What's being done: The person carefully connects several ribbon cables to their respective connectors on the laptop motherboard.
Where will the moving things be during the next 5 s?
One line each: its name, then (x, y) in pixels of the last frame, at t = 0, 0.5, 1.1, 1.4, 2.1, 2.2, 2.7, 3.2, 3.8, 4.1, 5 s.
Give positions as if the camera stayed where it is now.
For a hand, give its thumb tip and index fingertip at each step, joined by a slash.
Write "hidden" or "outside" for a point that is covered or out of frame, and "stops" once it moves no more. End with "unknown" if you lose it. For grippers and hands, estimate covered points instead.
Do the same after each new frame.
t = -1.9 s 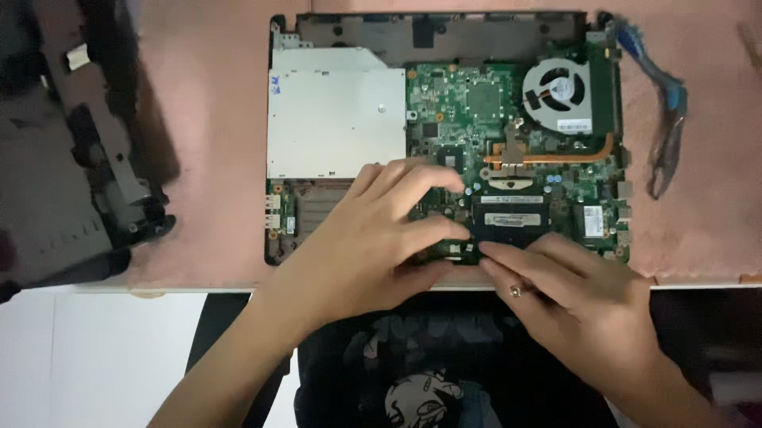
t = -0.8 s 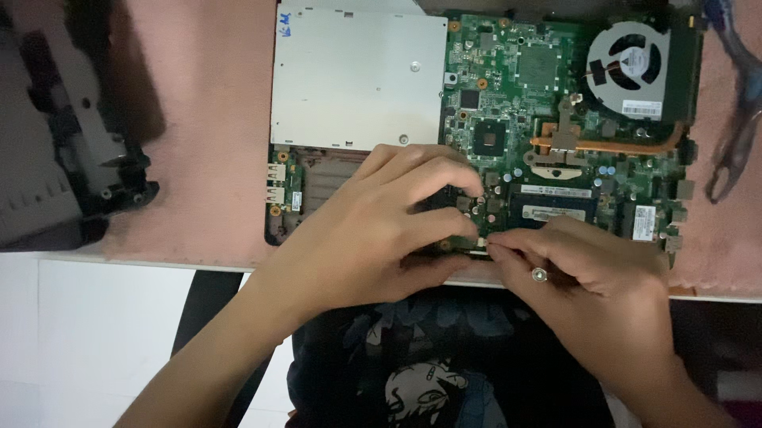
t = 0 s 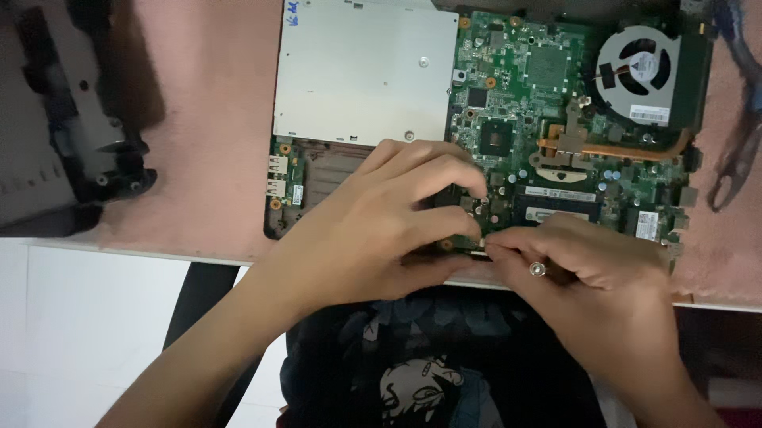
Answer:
small silver precision screwdriver: (537, 269) (569, 316) (548, 319) (551, 316) (614, 313) (600, 302) (556, 276) (549, 280) (556, 304) (526, 343) (535, 336)
left hand: (475, 262)/(465, 246) (470, 226)/(483, 236) (448, 201)/(471, 245) (422, 188)/(472, 241) (475, 236)/(488, 228) (482, 239)/(472, 246) (468, 250)/(453, 257) (466, 254)/(455, 260) (463, 261)/(456, 275) (465, 249)/(454, 267) (455, 255)/(449, 255)
right hand: (502, 252)/(491, 259) (520, 292)/(509, 266) (506, 295)/(485, 257) (513, 294)/(492, 255) (568, 281)/(561, 259) (558, 274)/(557, 252) (538, 275)/(524, 249) (523, 271)/(520, 259) (525, 276)/(527, 261) (507, 301)/(506, 276) (505, 306)/(498, 258)

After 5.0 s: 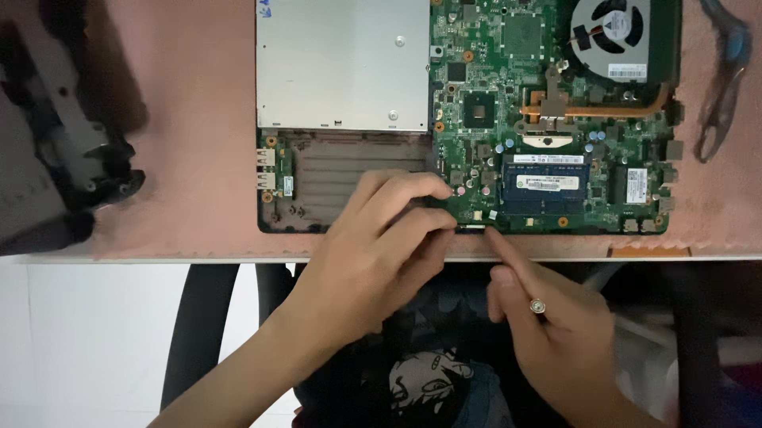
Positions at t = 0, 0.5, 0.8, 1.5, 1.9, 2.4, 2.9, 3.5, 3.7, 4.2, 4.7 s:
small silver precision screwdriver: (537, 306) (518, 317) (542, 314) (607, 259) (609, 252) (637, 246) (668, 239) (606, 244) (603, 246) stops
left hand: (450, 231)/(443, 230) (452, 236)/(451, 227) (485, 241)/(473, 219) (490, 235)/(491, 204) (532, 233)/(509, 209) (496, 245)/(487, 217) (495, 227)/(489, 229) (497, 222)/(516, 177) (494, 221)/(517, 174) (494, 217)/(515, 170) (492, 219)/(513, 168)
right hand: (505, 279)/(494, 234) (496, 287)/(490, 238) (516, 288)/(508, 255) (564, 255)/(559, 217) (575, 259)/(568, 222) (705, 246)/(611, 238) (707, 236)/(609, 236) (590, 246)/(561, 246) (593, 245)/(558, 251) (583, 243)/(552, 245) (587, 245)/(553, 246)

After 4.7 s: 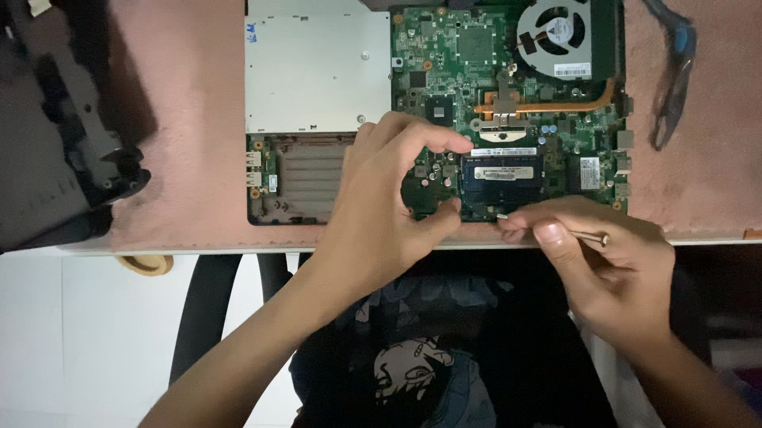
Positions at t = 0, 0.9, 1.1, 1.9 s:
small silver precision screwdriver: (554, 228) (636, 203) (669, 189) (697, 192)
left hand: (454, 207)/(468, 159) (459, 205)/(470, 159) (463, 208)/(471, 158) (416, 211)/(411, 199)
right hand: (542, 228)/(515, 232) (631, 204)/(582, 209) (666, 176)/(604, 205) (712, 160)/(630, 222)

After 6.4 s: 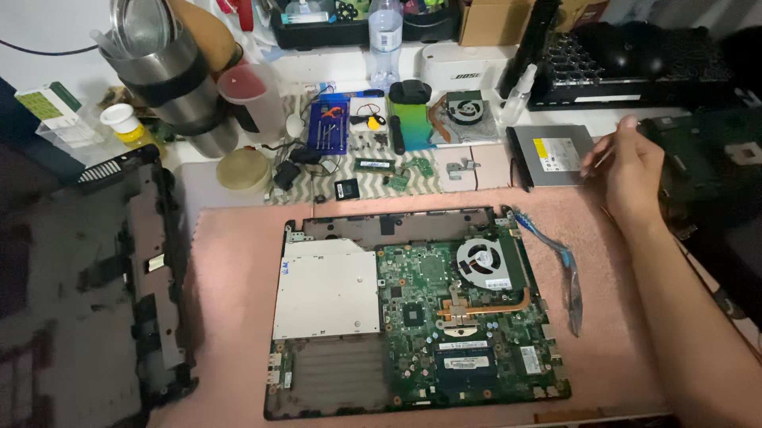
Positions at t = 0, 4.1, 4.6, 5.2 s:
small silver precision screwdriver: (602, 160) hidden (563, 247) (381, 185)
right hand: (631, 120)/(594, 160) (535, 185)/(537, 191) (551, 267)/(545, 257) (377, 205)/(368, 194)

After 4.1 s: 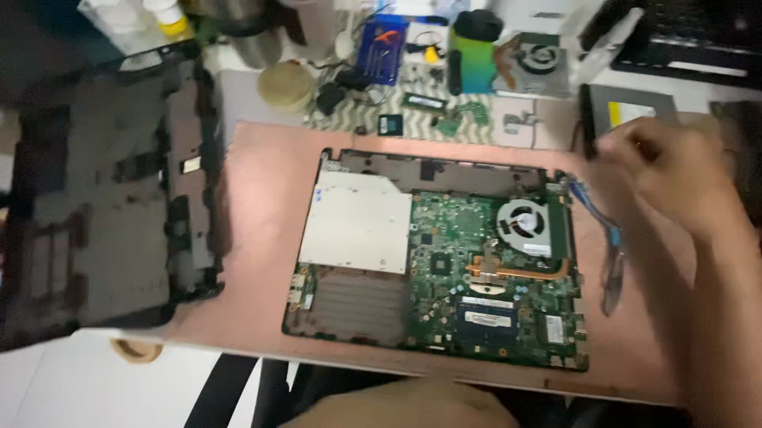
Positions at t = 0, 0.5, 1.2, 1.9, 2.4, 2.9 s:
small silver precision screwdriver: hidden (620, 221) (438, 121) (303, 135) (304, 137) hidden
left hand: outside (365, 338)/(393, 304) (359, 313)/(348, 291) (316, 301)/(291, 311) (310, 301)/(295, 298) (288, 275)/(295, 257)
right hand: (607, 149)/(605, 157) (602, 241)/(595, 230) (429, 143)/(421, 130) (313, 131)/(307, 133) (326, 121)/(320, 136) (251, 77)/(256, 74)

